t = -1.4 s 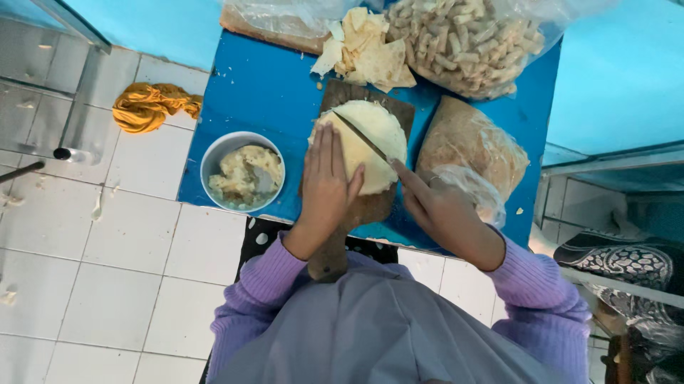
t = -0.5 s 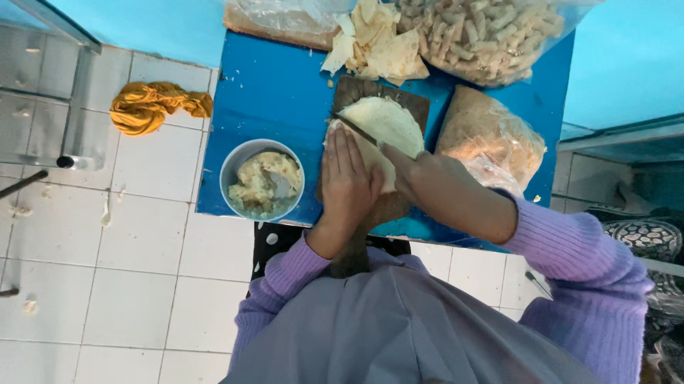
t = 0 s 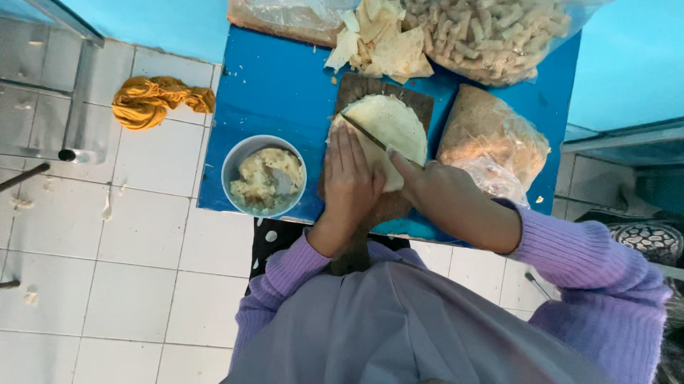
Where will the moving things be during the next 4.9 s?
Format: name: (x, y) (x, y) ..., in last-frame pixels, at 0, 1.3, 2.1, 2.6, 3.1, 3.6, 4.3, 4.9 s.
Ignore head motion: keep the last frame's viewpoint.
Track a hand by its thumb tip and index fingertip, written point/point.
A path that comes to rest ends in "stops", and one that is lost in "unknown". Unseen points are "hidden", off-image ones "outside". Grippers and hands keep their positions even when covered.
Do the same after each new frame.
kitchen knife with wooden handle: (375, 142) (413, 159) (445, 168) (444, 169) (449, 177) (453, 192) (444, 183) (453, 196)
left hand: (377, 162)/(347, 126) (397, 169)/(375, 134) (413, 167)/(396, 135) (418, 173)/(402, 143) (421, 177)/(405, 148) (417, 180)/(403, 150) stops
right hand: (407, 193)/(396, 152) (441, 204)/(433, 178) (479, 214)/(470, 188) (473, 214)/(467, 191) (480, 226)/(473, 198) (480, 241)/(475, 209) (465, 231)/(464, 201) (471, 239)/(467, 207)

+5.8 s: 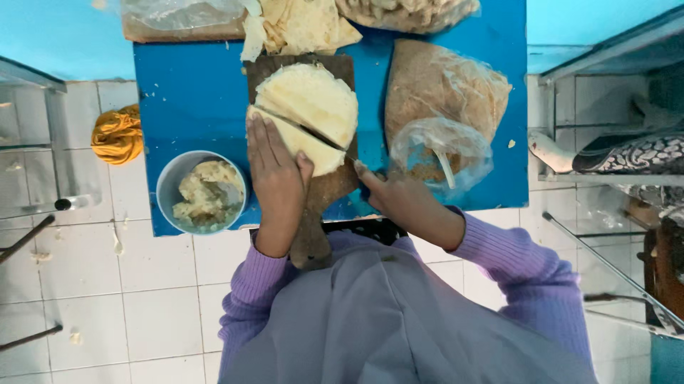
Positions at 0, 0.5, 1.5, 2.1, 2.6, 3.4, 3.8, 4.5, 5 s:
kitchen knife with wooden handle: (338, 147) (370, 163) (380, 141) (383, 130) (368, 118) (342, 101) (298, 96) (278, 94) (271, 98)
half-round stack of pastry wrappers: (296, 143) (298, 137) (305, 121) (305, 122) (303, 121) (290, 125) (282, 129) (273, 128) (268, 128)
left hand: (296, 150)/(264, 120) (302, 140)/(274, 108) (345, 132)/(342, 92) (347, 137)/(354, 102) (349, 131)/(347, 101) (323, 134)/(309, 92) (309, 138)/(280, 94) (300, 138)/(264, 92) (295, 134)/(249, 90)
right hand: (378, 198)/(363, 165) (400, 208)/(390, 170) (420, 186)/(408, 152) (430, 168)/(414, 145) (405, 161)/(393, 128) (383, 147)/(368, 111) (335, 138)/(323, 105) (307, 140)/(300, 105) (305, 138)/(292, 108)

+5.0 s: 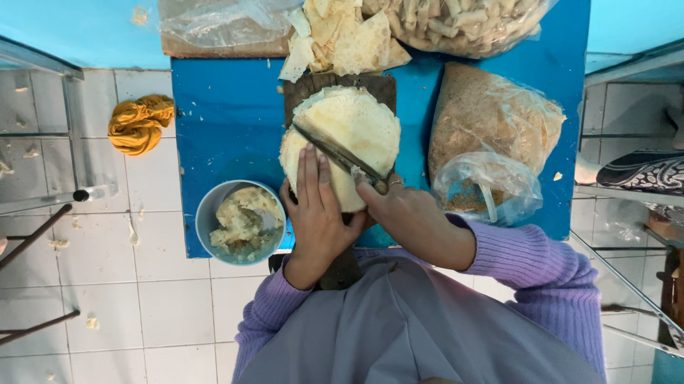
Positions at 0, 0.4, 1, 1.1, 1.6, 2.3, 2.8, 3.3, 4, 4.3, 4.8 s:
kitchen knife with wooden handle: (340, 161) (334, 151) (334, 146) (351, 160) (354, 163) (370, 165) (366, 157) (388, 173) (422, 196) (432, 209) (459, 203)
half-round stack of pastry wrappers: (322, 173) (320, 169) (324, 168) (328, 169) (334, 174) (340, 170) (346, 169) (349, 174) (355, 173) (363, 172) (371, 169)
left hand: (364, 201)/(321, 158) (360, 201)/(318, 156) (365, 194)/(322, 156) (367, 195)/(323, 156) (372, 198)/(330, 162) (376, 195)/(336, 160) (386, 194)/(343, 159) (383, 199)/(342, 162) (397, 198)/(348, 158) (402, 198)/(358, 158) (405, 193)/(365, 155)
right hand: (374, 205)/(363, 174) (369, 197)/(359, 176) (367, 200)/(359, 176) (376, 197)/(366, 171) (383, 200)/(374, 177) (401, 210)/(391, 182) (402, 201)/(393, 181) (425, 215)/(409, 189) (458, 247)/(456, 216) (476, 252)/(468, 228) (499, 254)/(505, 240)

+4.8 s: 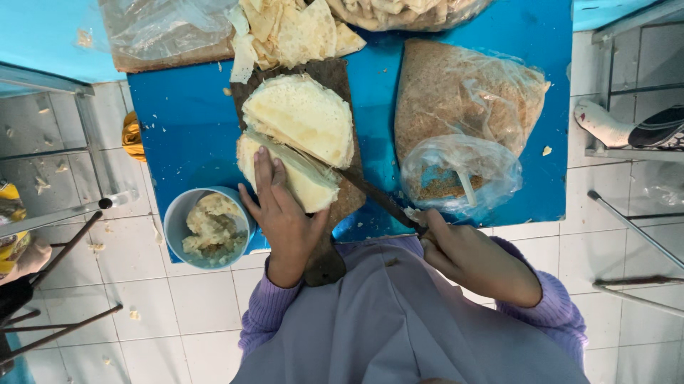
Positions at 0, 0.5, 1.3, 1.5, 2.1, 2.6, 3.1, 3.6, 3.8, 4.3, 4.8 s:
kitchen knife with wooden handle: (383, 199) (371, 207) (353, 184) (344, 182) (323, 180) (325, 176) (330, 186) (305, 170) (300, 170) (278, 161) (295, 178)
half-round stack of pastry wrappers: (286, 174) (289, 174) (289, 177) (288, 179) (283, 184) (280, 183) (278, 189) (283, 186) (282, 186) (277, 187) (282, 221)
left hand: (329, 193)/(275, 162) (334, 195)/(280, 164) (332, 192)/(294, 165) (325, 200)/(290, 169) (299, 209)/(260, 178) (285, 209)/(254, 174) (285, 213)/(249, 184) (269, 207)/(253, 184) (266, 207)/(250, 183) (274, 214)/(251, 189) (288, 272)/(249, 241)
right hand: (423, 249)/(430, 234) (411, 243)/(404, 217) (393, 231)/(382, 201) (384, 231)/(370, 200) (354, 231)/(336, 202) (345, 223)/(329, 194) (355, 237)/(338, 206) (328, 219)/(312, 190) (318, 222)/(306, 192) (304, 214)/(286, 196) (316, 239)/(306, 209)

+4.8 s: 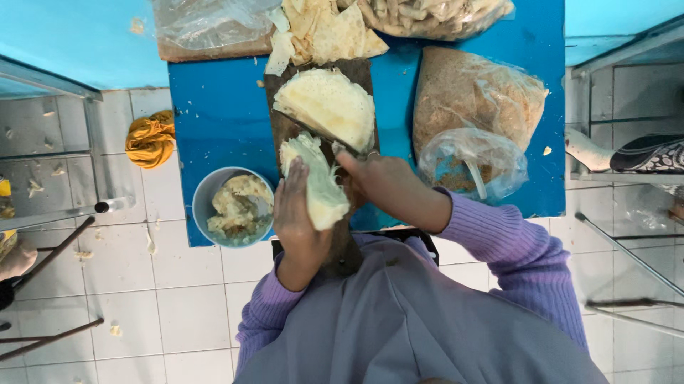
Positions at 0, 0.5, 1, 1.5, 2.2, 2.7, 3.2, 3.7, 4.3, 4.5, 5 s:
kitchen knife with wooden handle: (327, 143) (346, 150) (426, 155) (409, 143) (385, 151) stops
half-round stack of pastry wrappers: (314, 181) (270, 199) (208, 92) (226, 126) (191, 138) stops
half-round stack of pastry wrappers: (328, 106) (328, 106) (328, 106) (328, 106) (334, 117) (340, 117) (342, 115) (341, 111) (347, 111) stops
left hand: (335, 204)/(303, 168) (269, 223)/(250, 191) (231, 120)/(217, 123) (250, 161)/(202, 106) (236, 266)/(181, 216) (224, 257)/(165, 210) (224, 257)/(165, 208) (226, 268)/(158, 213) (258, 159)/(247, 146) (261, 149)/(249, 138) (241, 129)/(238, 116)
right hand: (353, 190)/(346, 157) (390, 208)/(385, 171) (448, 213)/(477, 171) (407, 198)/(427, 157) (263, 166)/(219, 122) (254, 141)/(196, 103) (266, 139)/(196, 105) (273, 137)/(196, 100) (283, 139)/(212, 105) (286, 135)/(221, 85) (277, 138)/(207, 105)

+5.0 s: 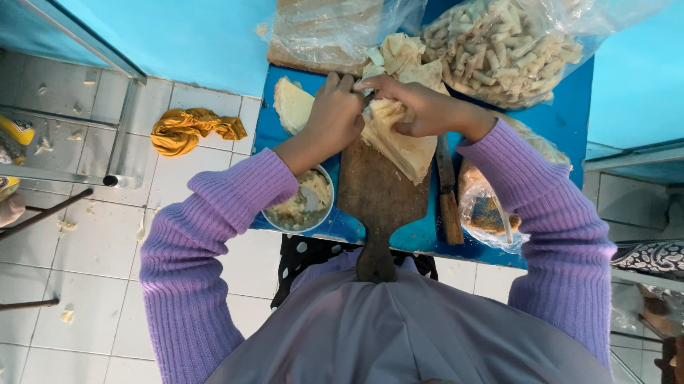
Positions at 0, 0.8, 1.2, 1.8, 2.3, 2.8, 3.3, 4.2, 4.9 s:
half-round stack of pastry wrappers: (402, 139) (397, 137) (410, 142) (402, 146) (394, 140) (392, 142) (394, 146) (428, 170) (400, 207)
left hand: (354, 118)/(356, 107) (315, 122)/(309, 101) (337, 245)/(336, 221) (297, 244)/(290, 226) (295, 230)/(288, 212) (316, 241)/(311, 220) (363, 265)/(363, 249) (386, 246)/(377, 209) (377, 238)/(367, 213)
right hand: (392, 130)/(358, 86) (388, 121)/(363, 63) (433, 131)/(401, 77) (405, 133)/(345, 96) (364, 130)/(325, 80) (369, 142)/(311, 92) (374, 151)/(320, 104) (430, 199)/(380, 146) (405, 200)/(398, 149)

